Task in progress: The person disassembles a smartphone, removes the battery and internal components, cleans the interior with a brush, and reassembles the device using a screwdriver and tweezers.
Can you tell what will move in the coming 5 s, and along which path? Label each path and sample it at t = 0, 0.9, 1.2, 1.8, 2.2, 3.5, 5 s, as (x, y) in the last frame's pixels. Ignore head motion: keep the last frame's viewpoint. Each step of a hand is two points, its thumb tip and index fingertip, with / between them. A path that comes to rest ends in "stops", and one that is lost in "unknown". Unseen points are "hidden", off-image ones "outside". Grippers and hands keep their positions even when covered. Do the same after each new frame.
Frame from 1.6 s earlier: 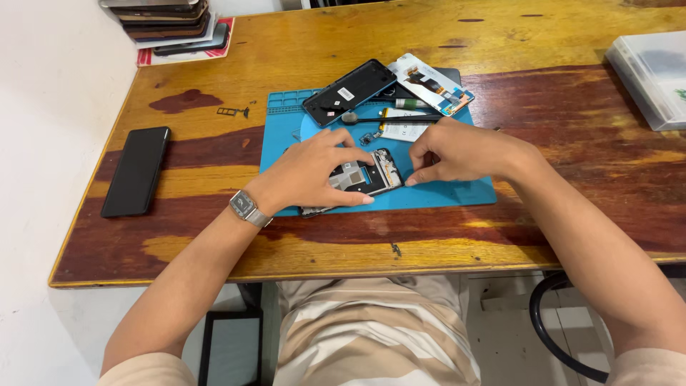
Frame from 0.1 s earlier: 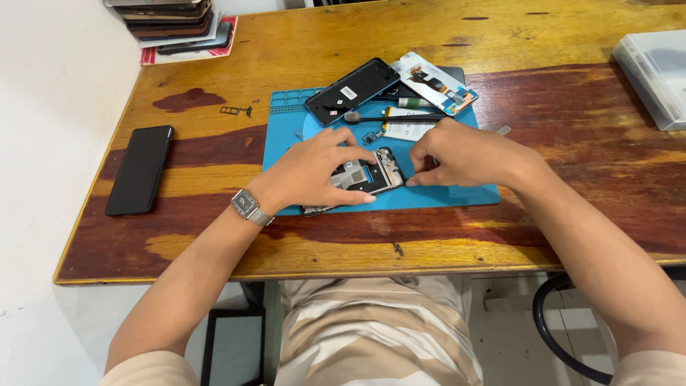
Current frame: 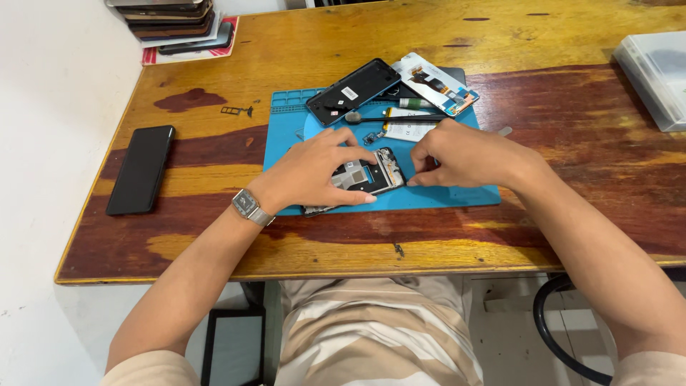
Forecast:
black cleaning brush: (398, 118) (398, 118) (398, 118) (397, 123) (429, 99) (442, 141) (425, 162)
left hand: (369, 204)/(372, 163) (369, 205)/(371, 164) (369, 205)/(371, 163) (364, 203)/(366, 165) (361, 201)/(360, 172) (355, 205)/(354, 173) (355, 205)/(354, 173)
right hand: (414, 185)/(424, 177) (408, 187)/(419, 181) (406, 188)/(419, 182) (423, 133)/(427, 114) (452, 88)/(475, 109) (470, 102)/(504, 99) (449, 121)/(484, 117)

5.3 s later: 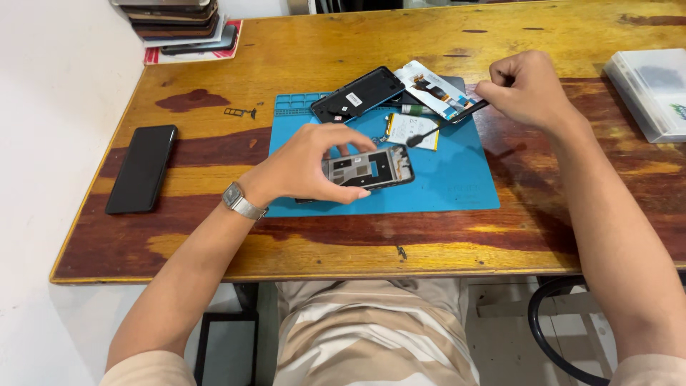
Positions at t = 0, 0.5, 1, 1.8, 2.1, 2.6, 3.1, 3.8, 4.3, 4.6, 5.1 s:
smartphone mid-frame chassis: (358, 172) (362, 145) (360, 143) (356, 147) (358, 144) (344, 140) (358, 139) (363, 142) (351, 141) (353, 143) (354, 146)
black cleaning brush: (452, 119) (438, 142) (436, 153) stops
red-handled metal pry tool: hidden hidden hidden (433, 116) (443, 115) (429, 171) (427, 181) (432, 175) (423, 162) (432, 168) (435, 164)
left hand: (360, 196)/(371, 151) (370, 185)/(372, 101) (369, 178)/(367, 98) (373, 179)/(359, 91) (381, 173)/(348, 87) (364, 152)/(338, 89) (377, 166)/(348, 114) (368, 139)/(344, 110) (345, 119)/(347, 109) (348, 131)/(351, 127) (353, 138)/(354, 128)
right hand: (483, 86)/(509, 100) (447, 127)/(450, 119) (443, 108)/(453, 111) (414, 130)/(425, 136) (408, 118)/(399, 116) (393, 150)/(385, 122) (387, 162)/(382, 142) (396, 149)/(390, 129) stops

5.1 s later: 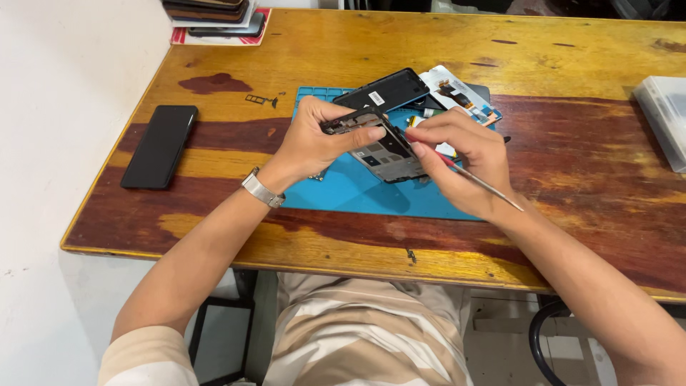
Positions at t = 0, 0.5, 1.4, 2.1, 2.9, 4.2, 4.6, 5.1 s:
smartphone mid-frame chassis: (377, 145) (378, 146) (381, 158) (385, 165) (376, 149) (378, 152) (381, 153) (383, 146)
red-handled metal pry tool: (459, 170) (468, 162) (453, 195) (467, 198) (486, 175) (469, 190) (463, 188) (463, 185)
left hand: (377, 136)/(379, 127) (376, 135)/(378, 129) (390, 150)/(401, 143) (400, 168)/(408, 157) (393, 154)/(408, 129) (394, 152)/(406, 125) (396, 148)/(407, 120) (399, 151)/(409, 116)
right hand: (418, 148)/(412, 134) (419, 146)/(411, 132) (414, 166)/(416, 149) (422, 168)/(418, 152) (442, 139)/(442, 125) (430, 158)/(420, 139) (431, 153)/(421, 130) (427, 148)/(427, 129)

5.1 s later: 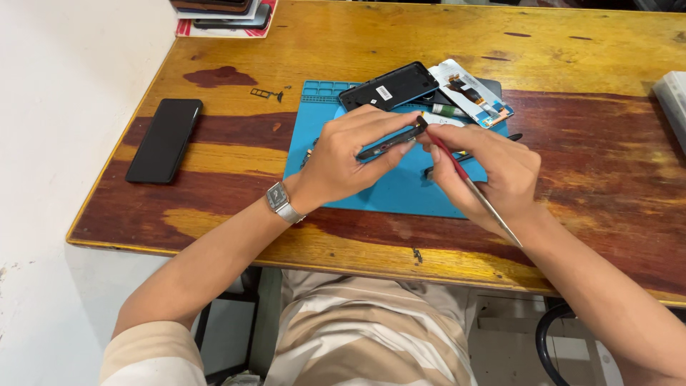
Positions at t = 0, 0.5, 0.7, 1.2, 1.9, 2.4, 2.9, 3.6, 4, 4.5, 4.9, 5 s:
red-handled metal pry tool: (472, 184) (479, 173) (483, 175) (483, 182) (490, 180) (495, 177) (494, 178) (491, 178) (490, 180) (489, 180) (485, 184) (484, 186)
left hand: (405, 148)/(416, 113) (395, 132)/(384, 110) (398, 139)/(384, 118) (409, 155)/(396, 133) (406, 156)/(399, 134) (405, 154)/(398, 138) (404, 150)/(397, 133) (404, 151)/(397, 137) (406, 154)/(399, 136) (402, 152)/(397, 138) (403, 154)/(396, 141) (406, 157)/(400, 142)
right hand: (435, 146)/(435, 126) (450, 132)/(458, 107) (448, 131)/(450, 112) (438, 152)/(432, 132) (437, 152)/(430, 135) (441, 147)/(433, 133) (440, 148)/(436, 133) (437, 147)/(433, 133) (440, 149)/(429, 133) (440, 151)/(428, 134) (439, 155)/(425, 136) (438, 156)/(426, 137)

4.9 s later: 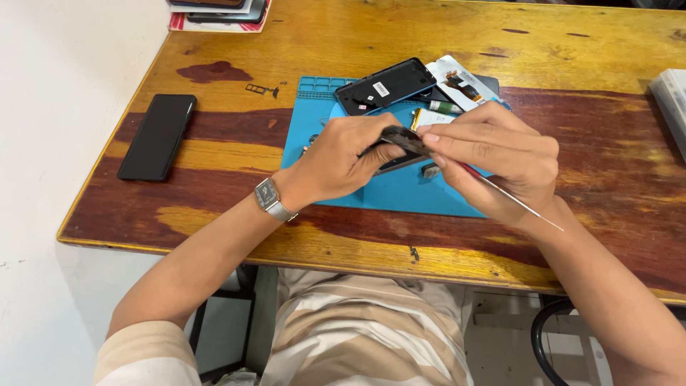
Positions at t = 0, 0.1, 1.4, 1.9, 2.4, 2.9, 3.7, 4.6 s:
smartphone mid-frame chassis: (399, 148) (400, 149) (405, 155) (402, 149) (404, 155) (398, 149) (404, 162) (403, 160)
red-handled metal pry tool: (490, 183) (489, 185) (501, 185) (502, 188) (494, 188) (503, 189) (500, 195) (494, 199)
left hand: (406, 151)/(399, 138) (409, 154)/(402, 139) (410, 162)/(396, 144) (404, 154)/(389, 140) (411, 162)/(394, 146) (402, 150)/(389, 143) (408, 172)/(390, 157) (410, 170)/(392, 154)

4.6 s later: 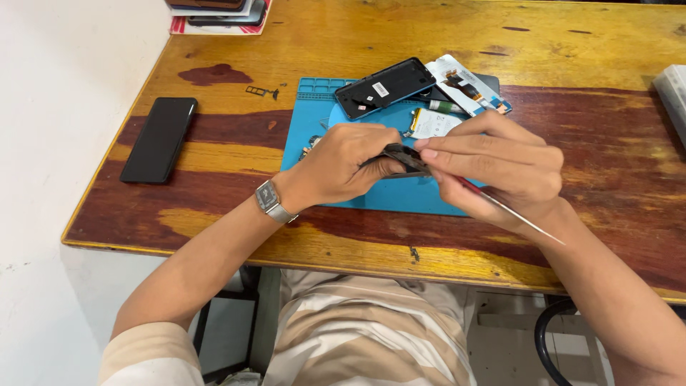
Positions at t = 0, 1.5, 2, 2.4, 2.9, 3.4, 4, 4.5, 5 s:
smartphone mid-frame chassis: (401, 161) (397, 154) (398, 155) (398, 156) (391, 150) (384, 144) stops
red-handled metal pry tool: (491, 199) (492, 203) (542, 179) (554, 141) hidden hidden hidden hidden hidden
left hand: (407, 172)/(389, 156) (401, 161)/(384, 148) (399, 162)/(381, 146) (399, 164)/(379, 150) (397, 155)/(379, 147) (399, 154)/(386, 136) (399, 146)/(404, 127) stops
right hand: (439, 159)/(427, 147) (438, 157)/(431, 149) (524, 139)/(491, 120) (543, 96)/(481, 120) (462, 146)/(470, 96) (435, 138)/(431, 123) (447, 140)/(423, 124) (453, 139)/(426, 122) (457, 135)/(426, 121)

